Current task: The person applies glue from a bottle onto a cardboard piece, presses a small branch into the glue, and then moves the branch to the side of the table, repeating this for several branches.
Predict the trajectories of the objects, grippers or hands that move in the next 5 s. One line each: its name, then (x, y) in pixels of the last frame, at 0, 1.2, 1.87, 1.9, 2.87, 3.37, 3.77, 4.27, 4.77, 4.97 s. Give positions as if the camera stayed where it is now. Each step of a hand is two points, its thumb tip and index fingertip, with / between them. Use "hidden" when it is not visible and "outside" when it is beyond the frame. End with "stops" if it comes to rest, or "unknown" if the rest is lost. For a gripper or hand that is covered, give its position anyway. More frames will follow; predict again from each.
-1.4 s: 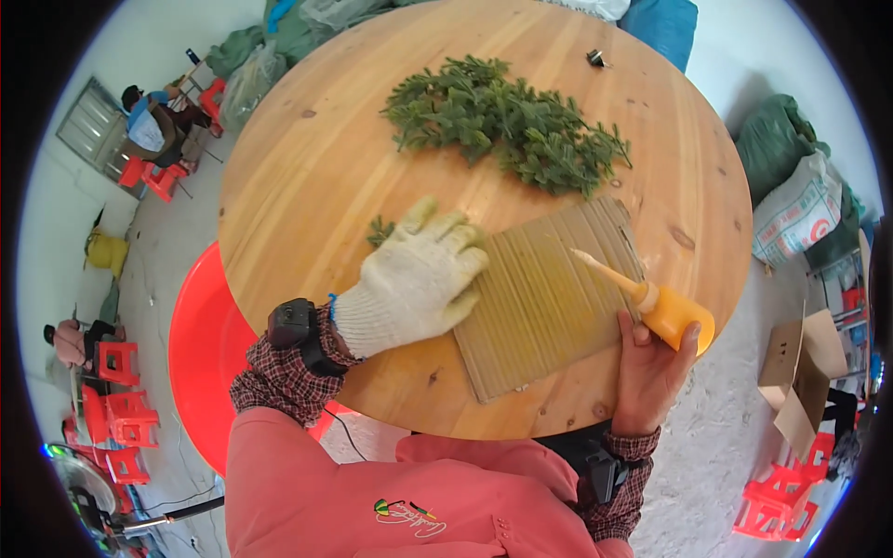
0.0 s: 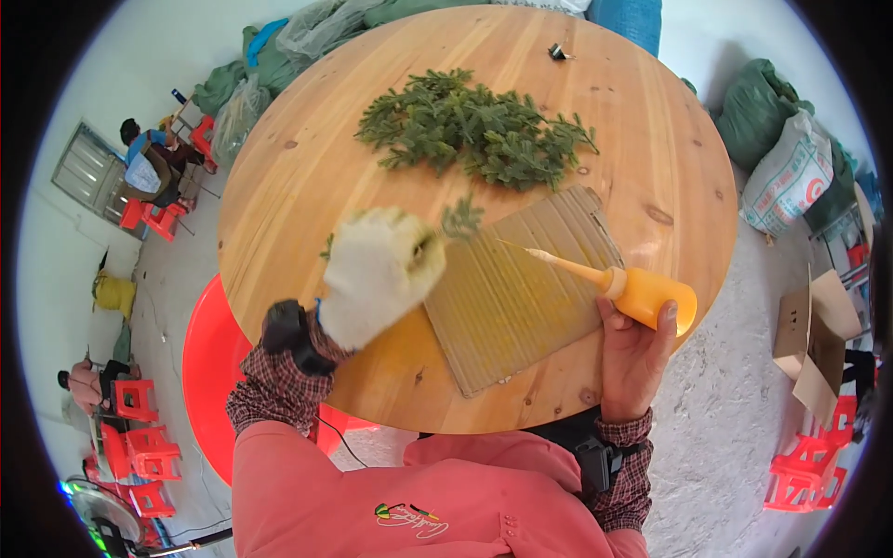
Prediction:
orange glue bottle: (647, 297) (647, 299) (617, 383) (613, 385) (596, 389) (593, 393) (605, 413) (641, 424) (666, 299) (651, 295)
small green fir sprig: (460, 219) (498, 282) (487, 274) (486, 275) (483, 276) (482, 277) (485, 278) (487, 279) (433, 267) (411, 263)
left hand: (433, 237)/(419, 237) (486, 300)/(483, 277) (491, 299)/(480, 243) (490, 299)/(480, 243) unknown
right hand: (676, 308)/(651, 281) (673, 311)/(651, 282) (579, 391)/(630, 340) (573, 394)/(629, 341) (526, 400)/(619, 341) (537, 410)/(628, 348) (545, 438)/(640, 371) (589, 443)/(662, 373) (700, 313)/(675, 281) (682, 303)/(657, 277)

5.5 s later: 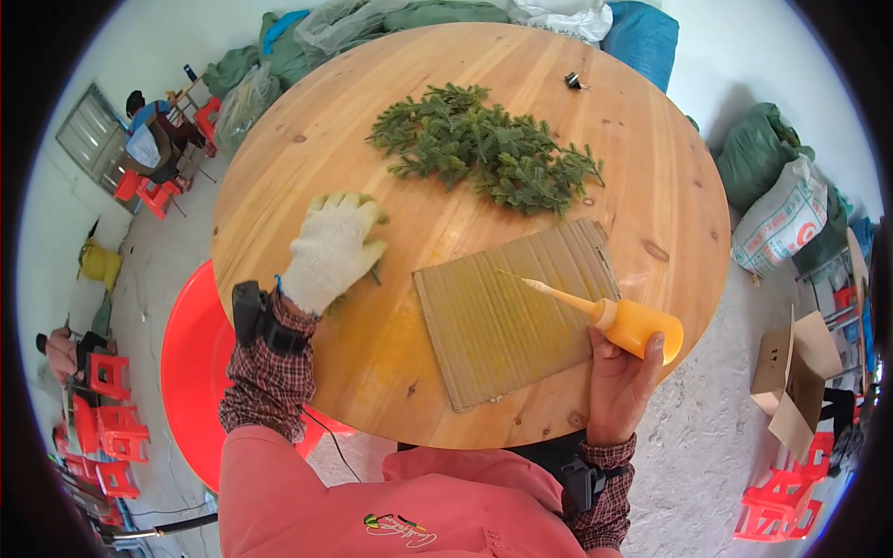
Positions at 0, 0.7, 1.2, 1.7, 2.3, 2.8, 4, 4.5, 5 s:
orange glue bottle: (636, 329) (634, 330) (637, 328) (638, 326) (640, 331) (644, 333) (645, 334) (612, 453) (586, 455)
small green fir sprig: hidden (428, 147) (445, 161) (448, 157) (479, 256) (501, 316) (504, 330) (513, 333) hidden
left hand: (378, 234)/(376, 222) (409, 147)/(403, 141) (418, 157)/(412, 155) (416, 157)/(403, 152) (459, 282)/(440, 281) (477, 326)/(477, 305) (493, 361)/(510, 292) (509, 364)/(510, 292) unknown
right hand: (663, 339)/(641, 312) (660, 342)/(637, 316) (659, 344)/(637, 314) (659, 346)/(637, 315) (663, 346)/(640, 316) (665, 345)/(641, 316) (665, 350)/(642, 319) (558, 468)/(644, 413) (517, 484)/(632, 425)

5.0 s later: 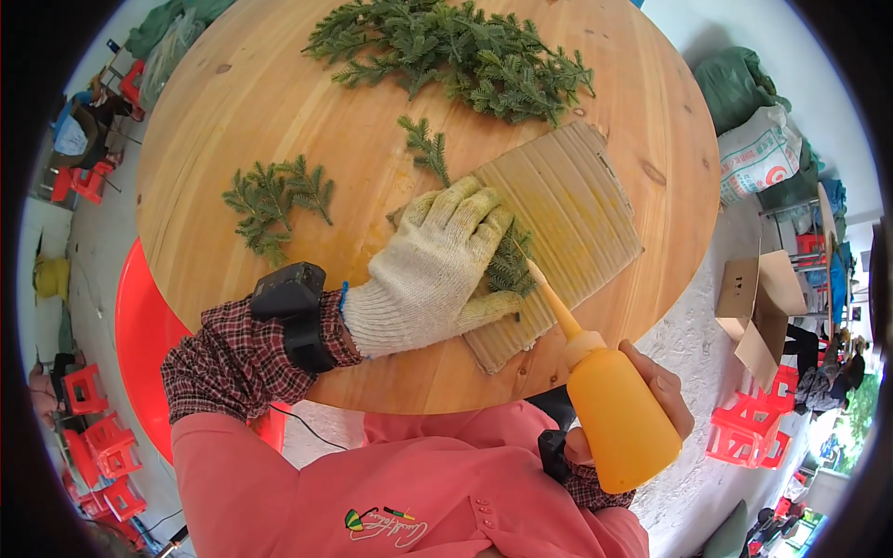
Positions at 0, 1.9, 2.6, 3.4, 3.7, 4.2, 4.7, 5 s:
orange glue bottle: (619, 412) (619, 431) (634, 448) (652, 251) (642, 255) (642, 255) (645, 258) (648, 261)
small green fir sprig: hidden (510, 262) (509, 266) hidden hidden (347, 215) stops
small green fir sprig: (426, 148) (426, 148) (426, 148) (426, 148) (426, 148) (434, 158) (484, 231) (484, 245)
right hand: (547, 453)/(662, 373) (544, 475)/(659, 390) (585, 465)/(673, 400) (691, 270)/(658, 235) (680, 268)/(646, 236) stops

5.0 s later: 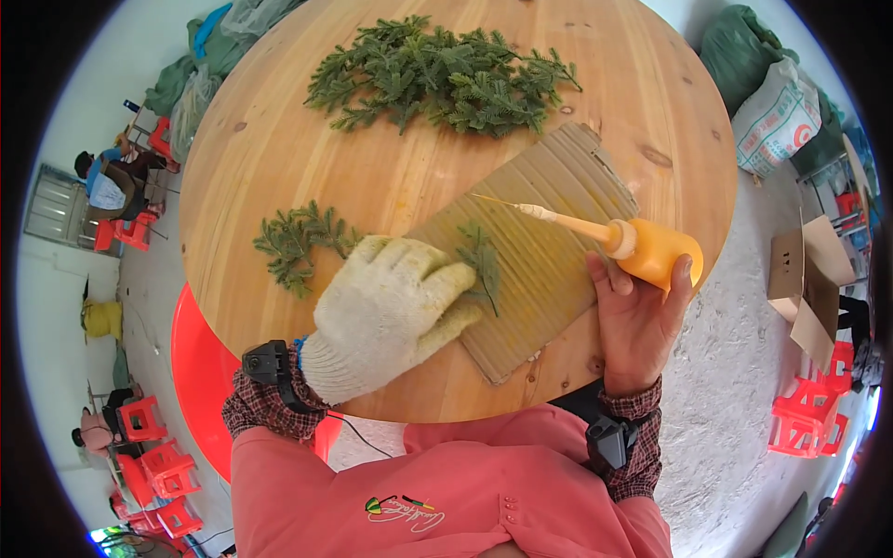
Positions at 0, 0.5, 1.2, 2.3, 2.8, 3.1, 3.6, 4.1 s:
orange glue bottle: (654, 252) (652, 252) (658, 261) (609, 385) (607, 391) (605, 389) (604, 391) (611, 414)
small green fir sprig: (480, 261) (457, 248) (486, 263) (492, 263) (492, 262) (492, 263) (493, 263) hidden
left hand: (461, 309)/(460, 282) (454, 276)/(438, 246) (478, 280)/(466, 225) stops
right hand: (691, 259)/(650, 230) (692, 258)/(653, 229) (691, 281)/(658, 243) (541, 425)/(645, 329) (527, 434)/(640, 340) (530, 440)/(639, 341) (530, 442)/(641, 341) (542, 456)/(631, 350)

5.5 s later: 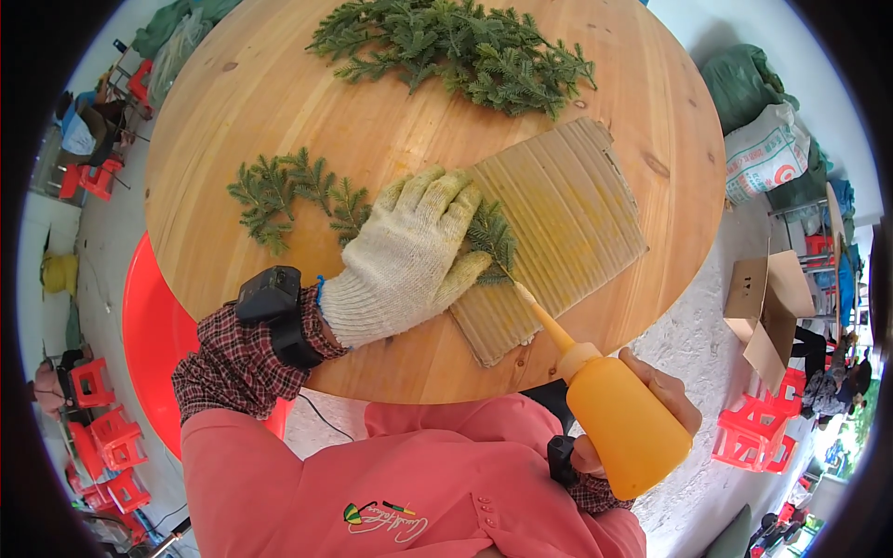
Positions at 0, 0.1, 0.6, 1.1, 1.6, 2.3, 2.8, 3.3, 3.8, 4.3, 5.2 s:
orange glue bottle: (624, 420) (626, 424) (659, 425) (675, 269) (651, 254) (649, 255) (647, 254) (663, 260) (663, 263) (665, 270) (626, 388)
small green fir sprig: (490, 239) (488, 239) (491, 242) (508, 259) (437, 219) (320, 145) stops
small green fir sprig: hidden hidden hidden hidden (364, 67) (364, 67) (372, 75) (474, 170) (488, 236) (482, 230) (484, 244)
left hand: (476, 260)/(469, 195) (475, 261)/(466, 194) (474, 258)/(468, 194) (483, 257)/(506, 209) (439, 237)/(441, 202) (329, 105)/(318, 85) (346, 83)/(340, 73) (412, 143)/(430, 119) (447, 227)/(463, 207) (472, 250)/(469, 192) (471, 260)/(464, 177)
right hand: (575, 463)/(636, 360) (574, 472)/(637, 365) (613, 459)/(677, 359) (707, 293)/(682, 250) (688, 271)/(657, 236) (680, 269)/(654, 236) (678, 272)/(652, 238) (695, 280)/(666, 243) (698, 282)/(666, 244) (692, 294)/(666, 250) (560, 420)/(647, 344)

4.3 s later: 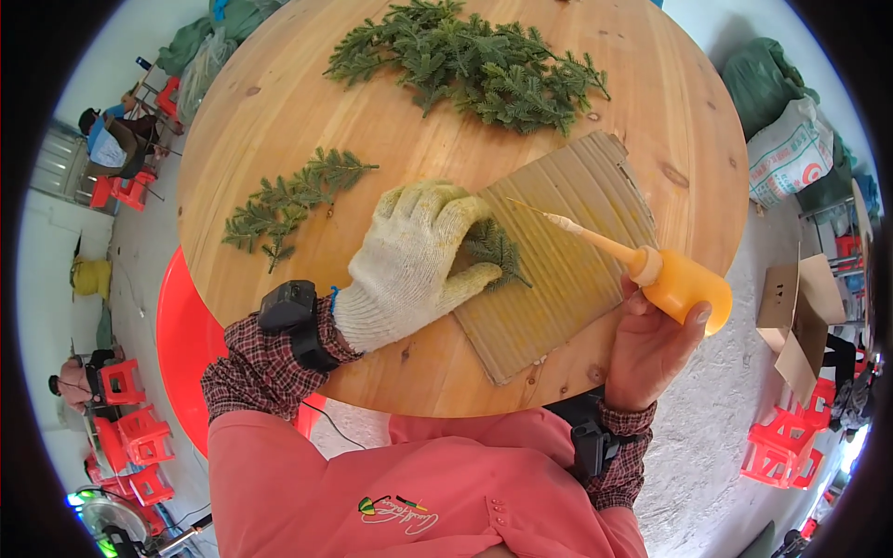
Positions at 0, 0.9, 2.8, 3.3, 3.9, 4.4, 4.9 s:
orange glue bottle: (681, 286) (632, 408) (609, 396) (616, 411) (617, 416) (625, 430) (633, 441)
right hand: (708, 311)/(683, 266) (564, 438)/(658, 364) (545, 437)/(638, 356) (549, 449)/(648, 370) (555, 453)/(650, 372) (563, 473)/(654, 387) (578, 502)/(658, 397)

